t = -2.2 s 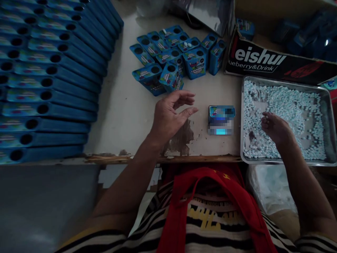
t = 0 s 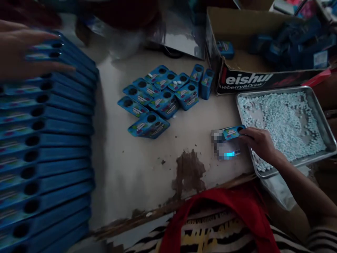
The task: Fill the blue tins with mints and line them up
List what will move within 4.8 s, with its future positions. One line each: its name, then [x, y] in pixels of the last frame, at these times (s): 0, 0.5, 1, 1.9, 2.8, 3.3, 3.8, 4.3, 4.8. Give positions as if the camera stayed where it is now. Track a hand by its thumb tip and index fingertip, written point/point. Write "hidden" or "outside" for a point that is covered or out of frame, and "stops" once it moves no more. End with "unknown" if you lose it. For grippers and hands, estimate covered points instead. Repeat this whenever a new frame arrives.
blue mint tin: [233, 134] [230, 139] [230, 139] [230, 139] [260, 131] [261, 130] [247, 136] [233, 142] [233, 142]
right hand: [238, 135]/[235, 137] [255, 132]/[260, 129] [245, 133]/[248, 135] [251, 126]/[246, 127] [252, 124]/[251, 124] [254, 124]/[254, 125] [259, 130]/[260, 128] [257, 134]/[255, 130] [247, 135]/[251, 134]

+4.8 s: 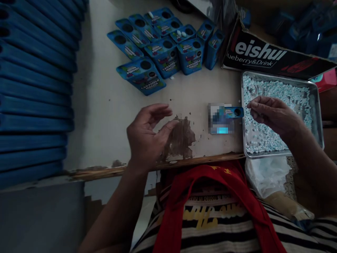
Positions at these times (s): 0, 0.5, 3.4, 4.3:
left hand: [182, 121]/[167, 106] [221, 121]/[217, 101] [183, 126]/[185, 119] [211, 119]/[203, 102]
right hand: [246, 104]/[250, 109] [238, 109]/[235, 109] [265, 115]/[264, 120] [255, 113]/[254, 113]

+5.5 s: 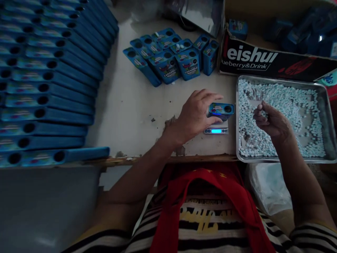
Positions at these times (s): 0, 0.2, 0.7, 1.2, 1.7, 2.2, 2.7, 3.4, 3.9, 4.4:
blue mint tin: [221, 111] [222, 111] [186, 105] [182, 107] [222, 104] [193, 105] [62, 129] [73, 142] [71, 139] [71, 139]
blue mint tin: [141, 66] [141, 66] [141, 66] [141, 66] [141, 66] [141, 66] [139, 66] [169, 91] [217, 107] [220, 109]
left hand: [217, 118]/[222, 98] [219, 118]/[225, 98] [195, 110]/[198, 98] [188, 114]/[180, 100] [217, 107]/[225, 102] [199, 110]/[190, 97] [81, 128]/[81, 116] [95, 136]/[90, 135] [100, 129]/[87, 119] [172, 118]/[172, 114]
right hand: [256, 102]/[259, 108] [254, 106]/[254, 106] [231, 96]/[230, 95] [254, 106]/[255, 105] [240, 100]/[232, 101] [247, 100]/[244, 98] [135, 56]/[141, 62] [166, 76]/[187, 87] [225, 115]/[227, 114] [260, 110]/[267, 98]

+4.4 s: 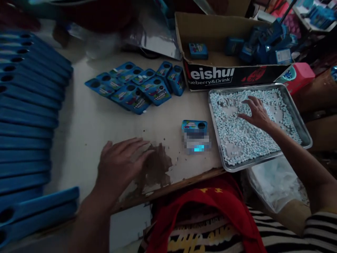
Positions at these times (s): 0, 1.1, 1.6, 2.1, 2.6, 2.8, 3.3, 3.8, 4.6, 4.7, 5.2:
blue mint tin: [195, 130] [195, 130] [195, 130] [195, 130] [195, 130] [195, 130] [213, 126] [220, 126] [213, 126] [210, 123] [196, 127]
left hand: [148, 149]/[147, 144] [168, 153]/[172, 146] [164, 151]/[167, 144] [173, 142]/[174, 133] [180, 139]/[178, 128] [181, 137]/[176, 124] [209, 125]/[216, 122] [213, 121]/[221, 120] [209, 124]/[217, 124] [206, 124]/[214, 122] [198, 132]/[188, 122]

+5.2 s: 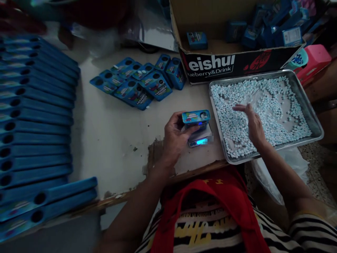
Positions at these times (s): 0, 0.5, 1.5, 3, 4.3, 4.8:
blue mint tin: [196, 119] [192, 126] [192, 126] [21, 181] [46, 184] [46, 184]
blue mint tin: [134, 94] [134, 94] [134, 94] [130, 91] [189, 124] [189, 124]
left hand: [199, 124]/[189, 115] [175, 130]/[160, 117] [183, 139]/[169, 117] [27, 175]/[43, 160] [157, 139]/[159, 127] [158, 144]/[163, 134]
right hand: [245, 101]/[233, 109] [234, 127]/[232, 116] [212, 125]/[217, 120] [138, 91]/[142, 92] [212, 122]/[216, 120] [191, 114]/[186, 118]

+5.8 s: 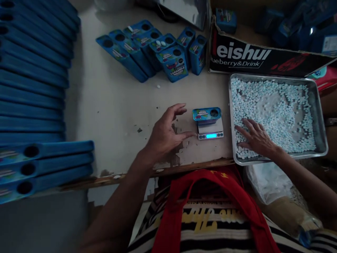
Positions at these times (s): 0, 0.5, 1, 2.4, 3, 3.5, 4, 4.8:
blue mint tin: [206, 116] [206, 116] [207, 115] [252, 113] [210, 120] [212, 119] [212, 119] [223, 119]
left hand: [196, 132]/[185, 105] [201, 130]/[191, 105] [204, 127]/[196, 109] [242, 112]/[247, 112] [205, 128]/[194, 112] [177, 128]/[165, 115] [187, 129]/[178, 117] [220, 118]/[225, 113]
right hand: [237, 140]/[237, 127] [247, 119]/[250, 121] [245, 117]/[247, 112] [246, 110]/[245, 114] [247, 116]/[245, 112] [252, 111]/[254, 108] [247, 111]/[250, 111] [251, 109]/[244, 111]

